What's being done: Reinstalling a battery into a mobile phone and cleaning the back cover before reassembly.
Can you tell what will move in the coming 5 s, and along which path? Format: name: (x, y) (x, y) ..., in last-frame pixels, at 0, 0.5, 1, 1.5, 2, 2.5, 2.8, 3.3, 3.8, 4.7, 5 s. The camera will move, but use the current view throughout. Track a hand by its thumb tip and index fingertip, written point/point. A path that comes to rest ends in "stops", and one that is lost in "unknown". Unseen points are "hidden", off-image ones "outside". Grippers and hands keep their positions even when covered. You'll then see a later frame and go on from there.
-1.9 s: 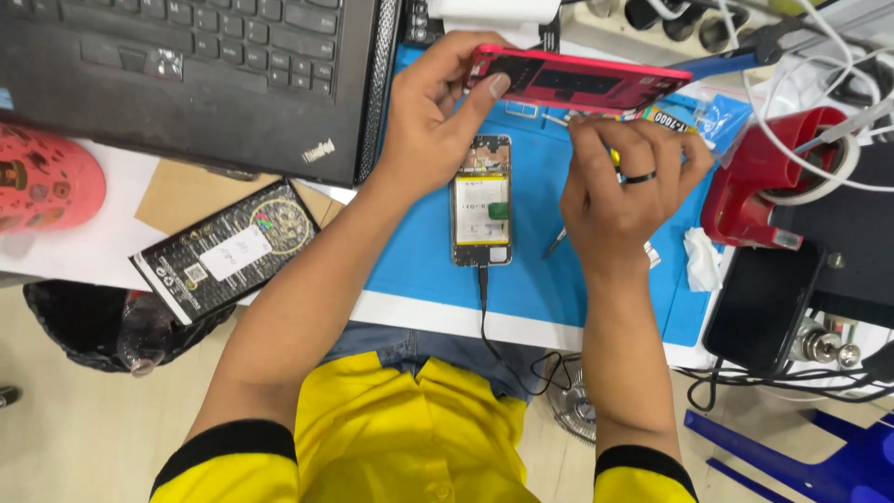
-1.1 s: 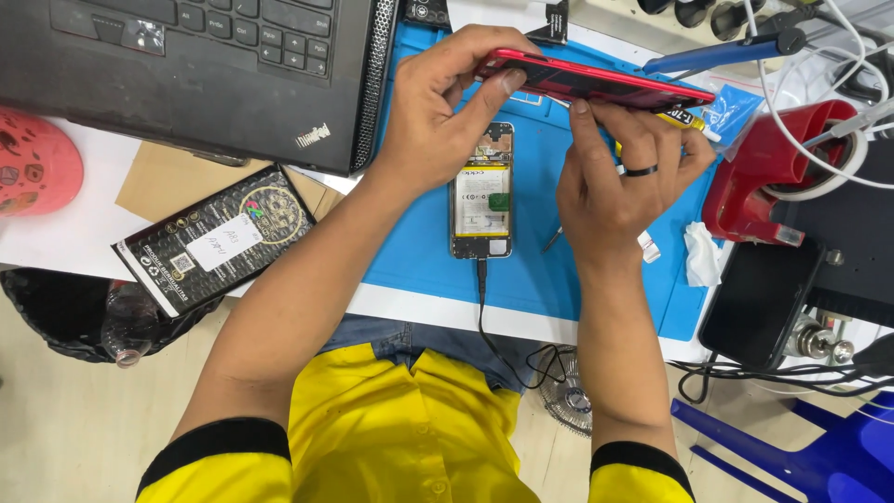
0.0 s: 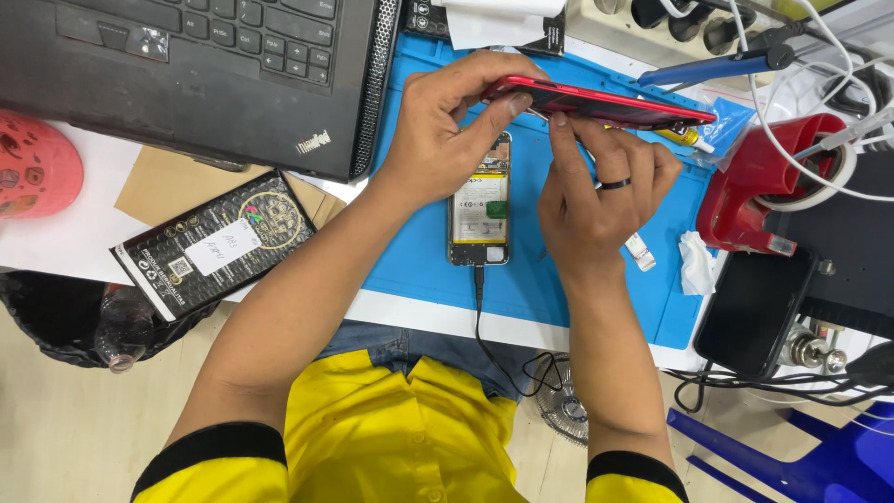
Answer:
metal tweezers: (539, 116) (539, 115) (536, 120) (539, 122) (540, 124) (548, 116) (542, 117) (542, 117) (542, 119) (573, 123) hidden
right hand: (576, 131)/(551, 121) (582, 131)/(549, 123) (578, 131)/(544, 129) (577, 125)/(548, 132) (576, 126)/(552, 137) (596, 133)/(557, 125) (589, 129)/(549, 122) (586, 132)/(548, 124) (589, 134)/(547, 127) (608, 142)/(583, 128) (607, 135)/(570, 126)

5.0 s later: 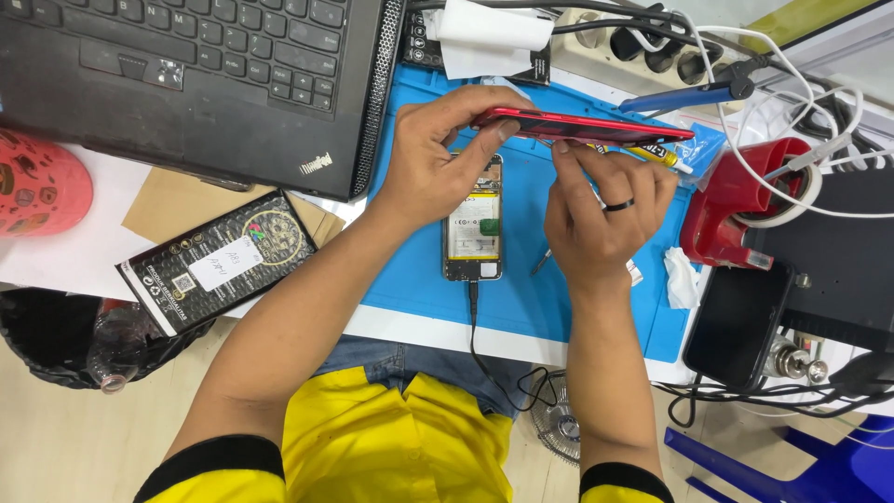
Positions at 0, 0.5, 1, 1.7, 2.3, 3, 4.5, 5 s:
red phone back cover: (584, 129) (584, 129) (583, 126) (575, 110) (509, 141) (491, 121) (508, 146) (515, 155)
metal tweezers: hidden hidden hidden (568, 141) (590, 146) (583, 152) (539, 210) (539, 210)
crumpled white tissue: (680, 278) (680, 278) (680, 278) (680, 278) (680, 278) (680, 278) (630, 144) (594, 154)
left hand: (515, 123)/(529, 105) (515, 126)/(530, 108) (512, 121)/(526, 104) (505, 111)/(508, 83) (486, 105)/(497, 61) (495, 99)/(501, 70) (502, 116)/(543, 53) (498, 108)/(570, 82)
right hand: (588, 157)/(554, 149) (584, 159)/(550, 147) (591, 155)/(559, 148) (602, 164)/(577, 151) (592, 139)/(586, 124) (588, 145)/(580, 107) (611, 132)/(618, 94) (579, 133)/(600, 121)

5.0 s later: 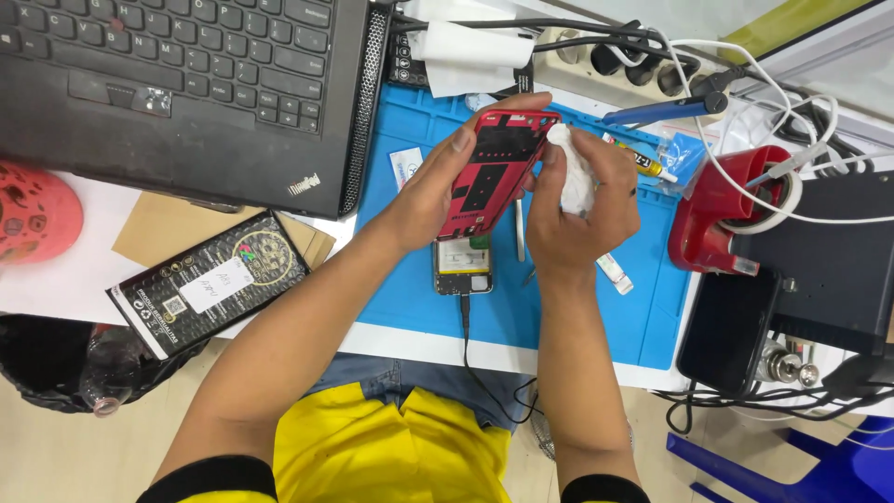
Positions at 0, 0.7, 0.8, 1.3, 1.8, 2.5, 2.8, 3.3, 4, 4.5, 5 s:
red phone back cover: (494, 175) (500, 173) (500, 174) (510, 172) (501, 171) (511, 173) (513, 172) (507, 173) (501, 173) (493, 180) (499, 183)
crumpled white tissue: (573, 170) (579, 174) (600, 167) (574, 183) (570, 175) (571, 186) (565, 185) (579, 181) (561, 178) (606, 176) (592, 178)
left hand: (474, 132)/(545, 103) (487, 145)/(548, 115) (484, 145)/(546, 112) (497, 163)/(554, 122) (489, 153)/(547, 116) (495, 167)/(556, 125) (497, 167)/(555, 126) (495, 166)/(554, 124) (492, 156)/(551, 114) (477, 148)/(544, 110) (484, 159)/(554, 122)
right hand: (557, 151)/(577, 139) (552, 142)/(558, 136) (581, 142)/(584, 136) (554, 143)/(556, 141) (544, 142)/(554, 143) (560, 152)/(564, 147) (556, 149)/(558, 145) (556, 141)/(568, 140) (549, 138)/(541, 137) (576, 157)/(584, 135) (571, 150)/(575, 142)

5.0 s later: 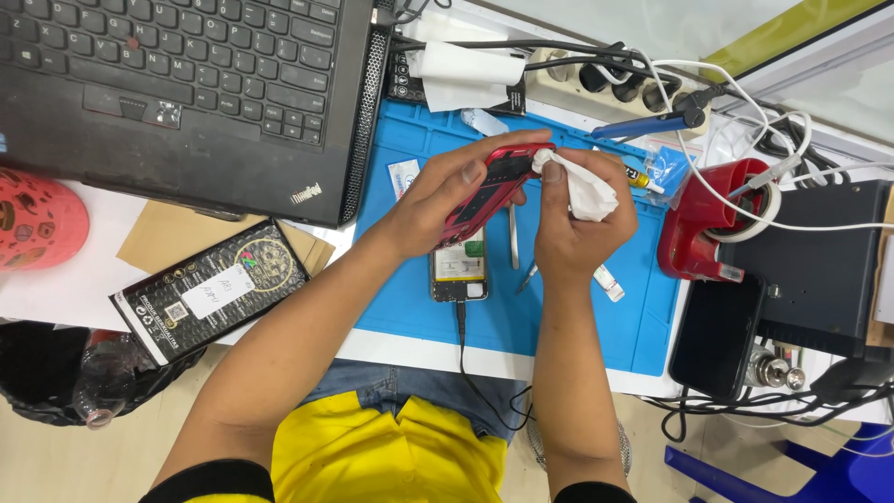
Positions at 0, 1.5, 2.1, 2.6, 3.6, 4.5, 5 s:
crumpled white tissue: (581, 186) (557, 200) (569, 203) (595, 191) (546, 204) (542, 210) (618, 194)
left hand: (479, 167)/(544, 134) (491, 166)/(550, 135) (491, 167)/(548, 138) (479, 162)/(539, 127) (493, 176)/(554, 139) (488, 169)/(552, 146) (469, 143)/(547, 161)
right hand: (561, 160)/(564, 153) (559, 160)/(555, 157) (563, 164)/(561, 161) (571, 172)/(570, 149) (554, 164)/(547, 173) (542, 175)/(545, 175) (605, 176)/(599, 154)

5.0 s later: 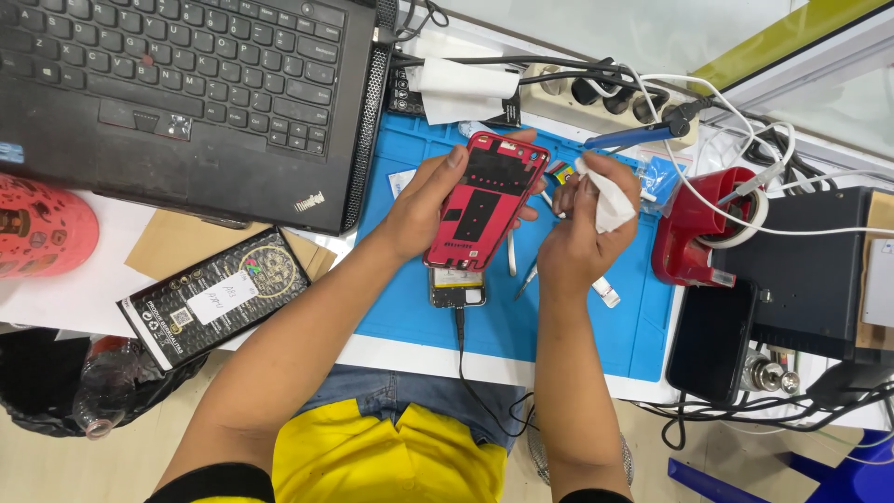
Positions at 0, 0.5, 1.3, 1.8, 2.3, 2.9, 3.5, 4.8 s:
red phone back cover: (486, 201) (500, 189) (474, 194) (486, 214) (485, 211) (478, 199) (449, 167) (457, 171)
crumpled white tissue: (608, 198) (564, 209) (538, 206) (528, 203) (538, 208) (593, 211) (592, 277) (592, 277)
left hand: (464, 150)/(539, 167) (442, 140)/(504, 123) (465, 152)/(521, 112) (487, 188)/(539, 183) (483, 181)/(526, 203) (465, 135)/(539, 173) (444, 124)/(464, 84) (449, 131)/(472, 88)
right hand: (595, 182)/(589, 161) (531, 178)/(528, 184) (542, 212)/(559, 177) (541, 197)/(521, 182) (532, 213)/(534, 181) (589, 201)/(588, 181) (613, 293)/(642, 276) (526, 246)/(533, 222)

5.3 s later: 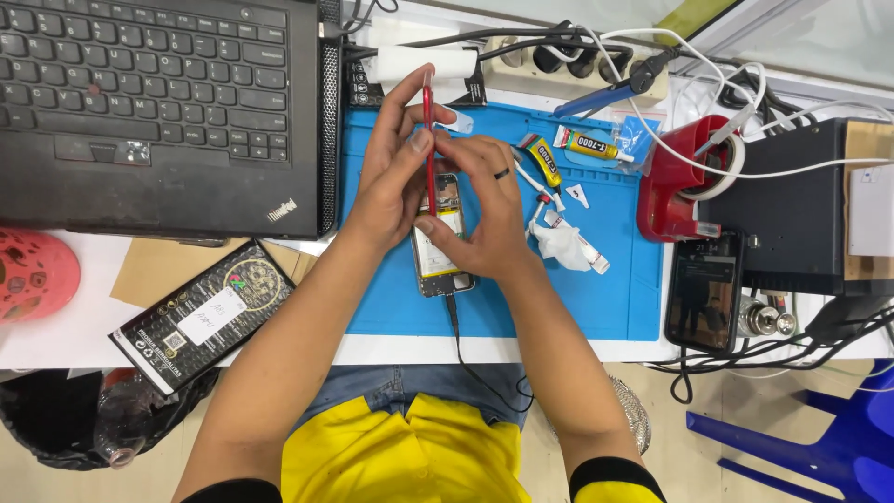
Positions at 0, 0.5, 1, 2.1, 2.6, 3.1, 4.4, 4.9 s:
red phone back cover: (430, 147) (422, 141) (435, 141) (499, 229) stops
crumpled white tissue: (563, 246) (563, 246) (563, 246) (614, 250) (636, 243) stops
left hand: (427, 133)/(428, 73) (428, 133)/(410, 62) (436, 157)/(429, 64) (409, 128)/(406, 67) (402, 194)/(396, 143) (422, 279)/(403, 226) (460, 230)/(497, 194) (443, 210)/(471, 196)
right hand: (419, 216)/(438, 143) (433, 214)/(441, 147) (435, 207)/(457, 135) (546, 237)/(552, 220) (467, 292)/(473, 276) (451, 262)/(476, 246) (468, 262)/(470, 245) (422, 291)/(441, 243)

